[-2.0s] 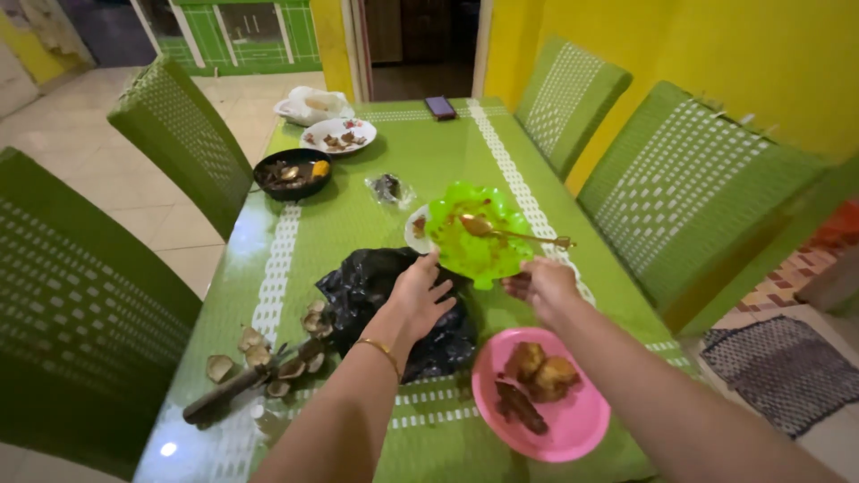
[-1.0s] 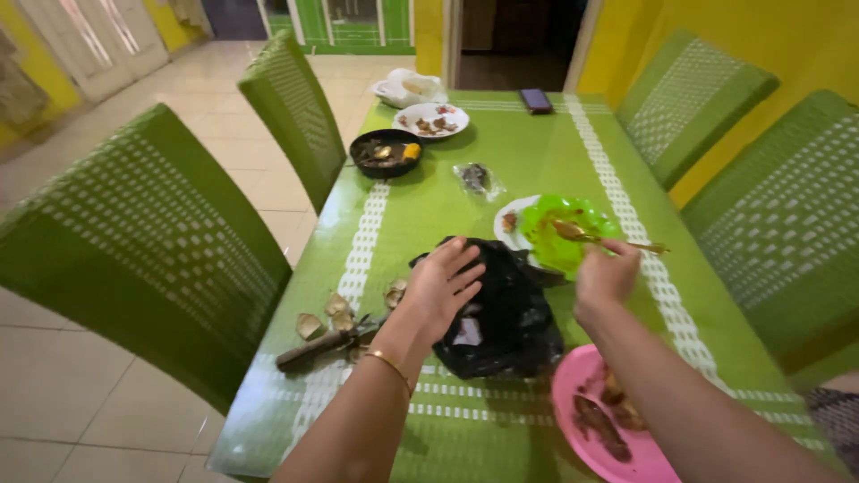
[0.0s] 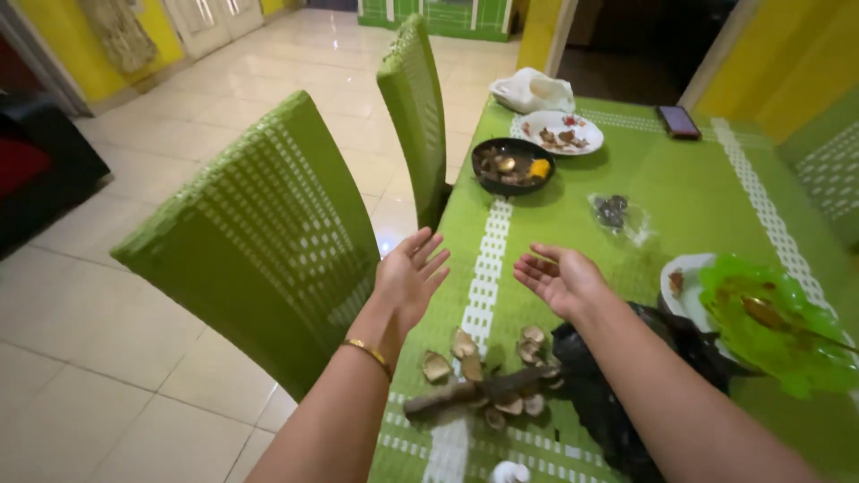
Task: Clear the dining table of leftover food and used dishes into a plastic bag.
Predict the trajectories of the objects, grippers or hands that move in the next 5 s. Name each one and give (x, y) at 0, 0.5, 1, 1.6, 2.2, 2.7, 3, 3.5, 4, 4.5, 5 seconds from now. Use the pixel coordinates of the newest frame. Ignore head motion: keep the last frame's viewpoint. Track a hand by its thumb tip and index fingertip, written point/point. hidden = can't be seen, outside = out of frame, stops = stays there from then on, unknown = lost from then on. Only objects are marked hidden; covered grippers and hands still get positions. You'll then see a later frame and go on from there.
black bowl: (513, 166) (513, 166) (513, 166) (513, 166) (511, 200) (472, 238) (465, 244) (536, 290) (537, 299) (542, 289) (566, 317)
gold spoon: (503, 173) (503, 173) (503, 173) (503, 173) (498, 213) (458, 256) (448, 266) (513, 302) (678, 389) (678, 376) (678, 363)
piece of corn on the cob: (538, 169) (538, 169) (538, 169) (538, 169) (540, 203) (509, 244) (509, 253) (594, 310) (583, 302) (588, 288) (618, 328)
left hand: (413, 239)/(428, 231) (361, 215)/(384, 214) (401, 192)/(423, 196) (469, 184)/(480, 191) (460, 207)/(468, 218) (445, 244)/(453, 247) (437, 258)/(452, 251) (499, 306)/(511, 298) (499, 313)/(501, 308) (499, 302)/(502, 298) (510, 319)/(512, 324)
right hand: (537, 247)/(533, 253) (493, 273)/(486, 270) (500, 259)/(496, 261) (527, 205)/(523, 212) (520, 231)/(516, 232) (490, 288)/(494, 291) (478, 290)/(487, 308) (518, 336)/(530, 345) (698, 422)/(689, 424) (586, 374)/(593, 362) (726, 423)/(724, 414)

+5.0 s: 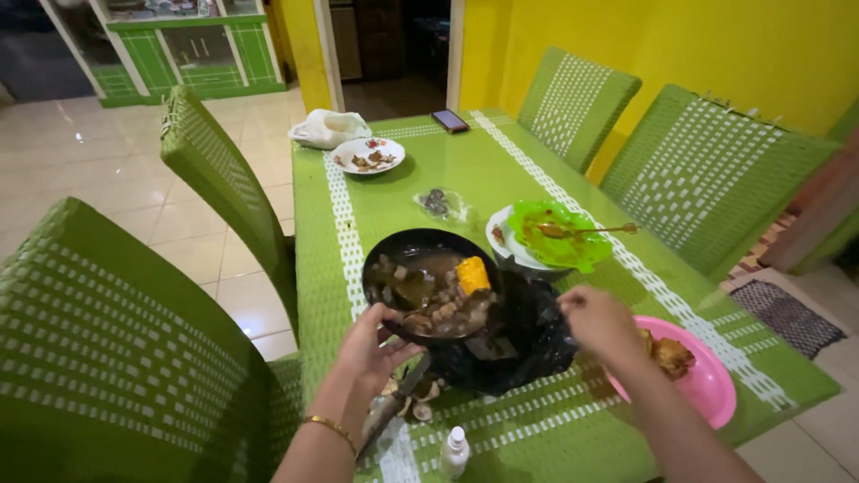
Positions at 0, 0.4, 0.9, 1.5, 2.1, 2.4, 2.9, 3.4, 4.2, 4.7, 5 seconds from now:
black bowl: (432, 286) (441, 295) (442, 299) (436, 291) (430, 295) (441, 295) (438, 289) (436, 285) (411, 280) (414, 279) (436, 279)
gold spoon: (518, 280) (515, 271) (510, 273) (505, 283) (533, 290) (509, 269) (511, 292) (505, 307) (521, 301) (532, 285) (490, 256)
piece of corn on the cob: (472, 275) (481, 290) (484, 311) (476, 305) (473, 309) (482, 301) (482, 303) (476, 300) (514, 366) stops
left hand: (389, 311)/(393, 316) (397, 313)/(400, 317) (398, 308)/(402, 317) (402, 306)/(402, 306) (405, 317)/(401, 308) (407, 318)/(404, 302) (402, 307)/(404, 306) (405, 306)/(403, 298) (385, 309)/(379, 298) (384, 307)/(382, 300) (395, 303)/(406, 304)
right hand: (565, 306)/(562, 301) (539, 270)/(528, 267) (546, 264)/(533, 265) (538, 281)/(532, 283) (576, 286)/(565, 289) (547, 267)/(531, 264) (534, 284)/(526, 288) (525, 302)/(519, 306) (549, 299)/(543, 298) (575, 291)/(567, 296) (523, 258)/(519, 256)

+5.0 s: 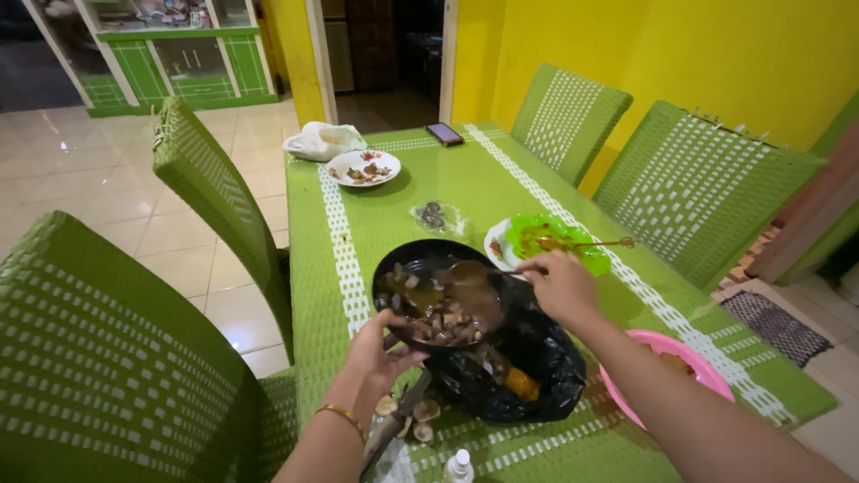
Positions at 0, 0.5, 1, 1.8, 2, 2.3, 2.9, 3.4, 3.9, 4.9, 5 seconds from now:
gold spoon: (494, 272) (496, 309) (497, 316) (515, 290) (520, 287) (534, 302) (502, 263) (496, 301) (491, 313) (528, 304) (530, 312)
left hand: (397, 319)/(407, 320) (406, 319)/(411, 321) (409, 318)/(415, 320) (419, 319)/(413, 310) (418, 322)/(409, 311) (416, 326)/(401, 312) (416, 322)/(414, 309) (417, 319)/(412, 306) (416, 319)/(408, 305) (425, 325)/(408, 315) (423, 328)/(408, 316)
right hand: (525, 274)/(521, 271) (522, 303)/(513, 298) (526, 308)/(517, 306) (540, 284)/(536, 283) (551, 283)/(546, 281) (576, 295)/(566, 295) (532, 263)/(522, 261) (528, 295)/(520, 294) (521, 310)/(518, 306) (565, 295)/(556, 296) (572, 309)/(564, 309)

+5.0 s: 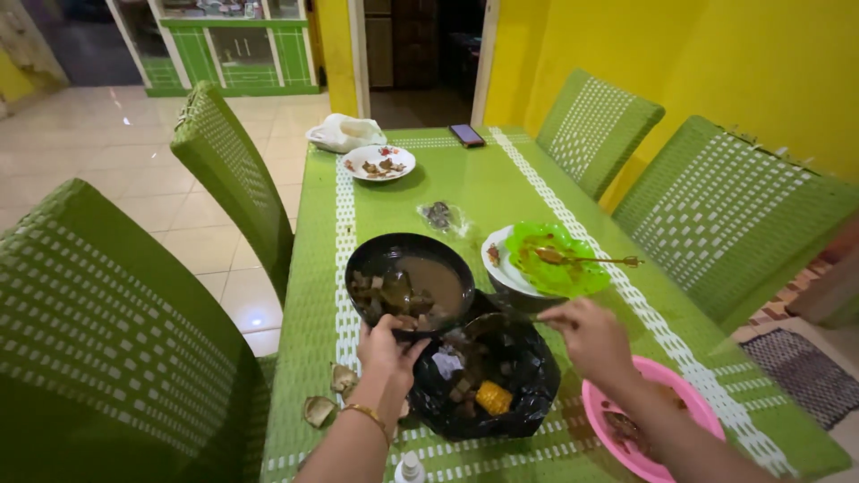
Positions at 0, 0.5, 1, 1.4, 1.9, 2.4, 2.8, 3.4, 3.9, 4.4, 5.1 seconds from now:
black bowl: (409, 284) (417, 286) (412, 285) (411, 290) (419, 289) (419, 302) (424, 307) (424, 296) (422, 298) (418, 297) (405, 290)
gold spoon: (507, 319) (517, 340) (519, 339) (511, 337) (484, 282) (470, 261) (470, 258) (478, 303) (490, 317) (489, 317) (507, 322)
left hand: (399, 323)/(387, 309) (405, 328)/(390, 308) (393, 327)/(383, 304) (393, 330)/(380, 304) (399, 330)/(394, 317) (367, 288)/(406, 291) (370, 287)/(406, 307) (375, 283)/(407, 298) (376, 288)/(400, 303) (372, 292)/(387, 305) (361, 293)/(369, 299)
right hand: (550, 321)/(542, 320) (549, 354)/(542, 349) (553, 359)/(553, 356) (547, 351)/(537, 344) (492, 313)/(502, 316) (493, 298)/(501, 303) (494, 276)/(495, 277) (513, 302)/(505, 298) (516, 314)/(505, 309) (524, 312)/(516, 313) (546, 326)/(542, 321)

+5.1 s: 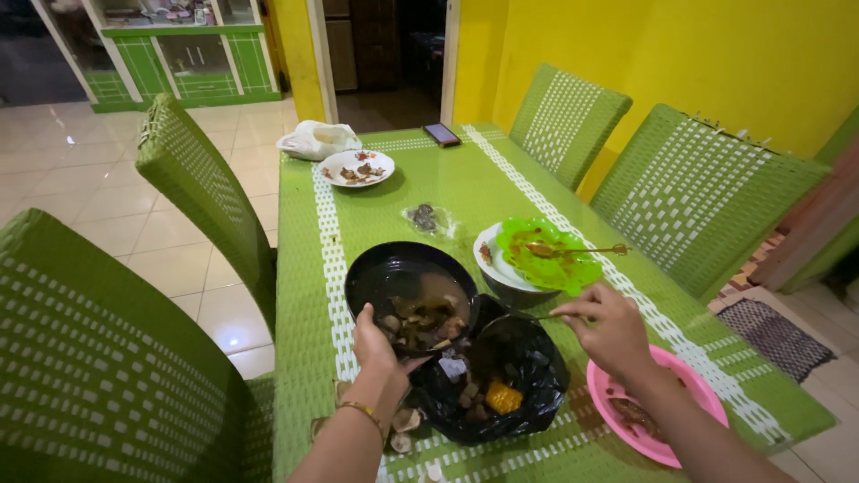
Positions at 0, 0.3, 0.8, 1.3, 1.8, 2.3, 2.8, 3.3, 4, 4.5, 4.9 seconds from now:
black bowl: (412, 297) (419, 296) (421, 291) (434, 282) (436, 283) (428, 282) (420, 282) (435, 273) (441, 273) (429, 272) (426, 272)
gold spoon: (521, 319) (492, 267) (480, 309) (474, 309) (485, 307) (495, 294) (505, 308) (465, 276) (481, 304) (499, 294) (495, 283)
left hand: (369, 304)/(375, 310) (374, 302)/(403, 305) (380, 293)/(395, 301) (392, 289)/(405, 293) (395, 290)/(403, 298) (391, 294)/(398, 300) (382, 293)/(394, 297) (393, 285)/(417, 287) (394, 282)/(427, 285) (386, 282)/(405, 288) (381, 283)/(403, 289)
right hand: (561, 319)/(556, 314) (527, 274)/(525, 270) (512, 302)/(506, 301) (506, 307)/(499, 303) (514, 302)/(505, 297) (525, 288)/(515, 282) (561, 300)/(543, 298) (498, 278)/(496, 275) (505, 301)/(497, 293) (529, 292)/(523, 287) (536, 279)/(531, 277)

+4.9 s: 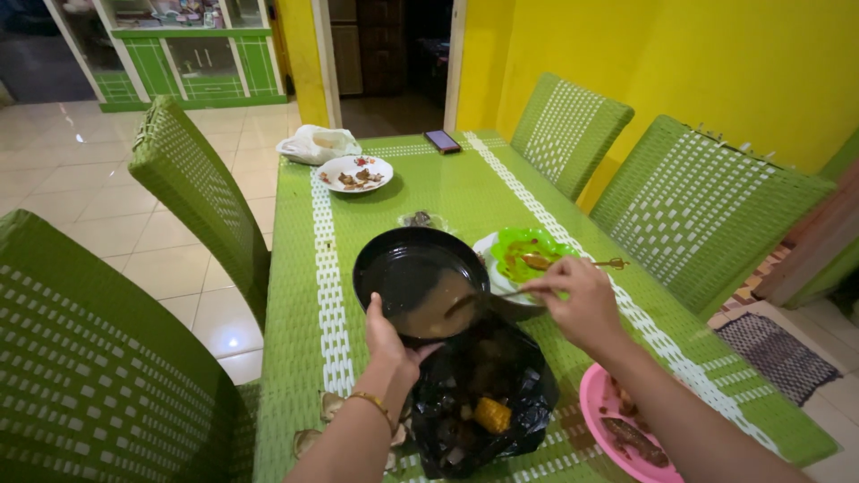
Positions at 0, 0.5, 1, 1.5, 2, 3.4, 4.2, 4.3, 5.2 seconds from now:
green leaf-shaped plate: (537, 259) (537, 259) (537, 259) (537, 259) (537, 259) (537, 259) (537, 259) (537, 259) (561, 257)
black bowl: (420, 283) (430, 281) (430, 280) (408, 281) (425, 277) (428, 280) (441, 292) (443, 290) (448, 269)
gold spoon: (489, 297) (468, 314) (465, 319) (503, 313) (459, 294) (506, 313) (465, 307) (468, 309) (470, 282)
left hand: (374, 293)/(397, 299) (381, 288)/(416, 297) (382, 288)/(416, 297) (363, 289)/(385, 292) (376, 288)/(408, 291) (382, 289)/(408, 293) (391, 297)/(418, 311) (393, 297)/(414, 310) (399, 278)/(419, 289)
right hand: (530, 293)/(525, 291) (500, 308)/(495, 301) (507, 319)/(503, 315) (542, 308)/(537, 303) (499, 298)/(496, 297) (550, 312)/(544, 309) (521, 292)/(517, 290) (553, 291)/(553, 292) (585, 288)/(588, 288)

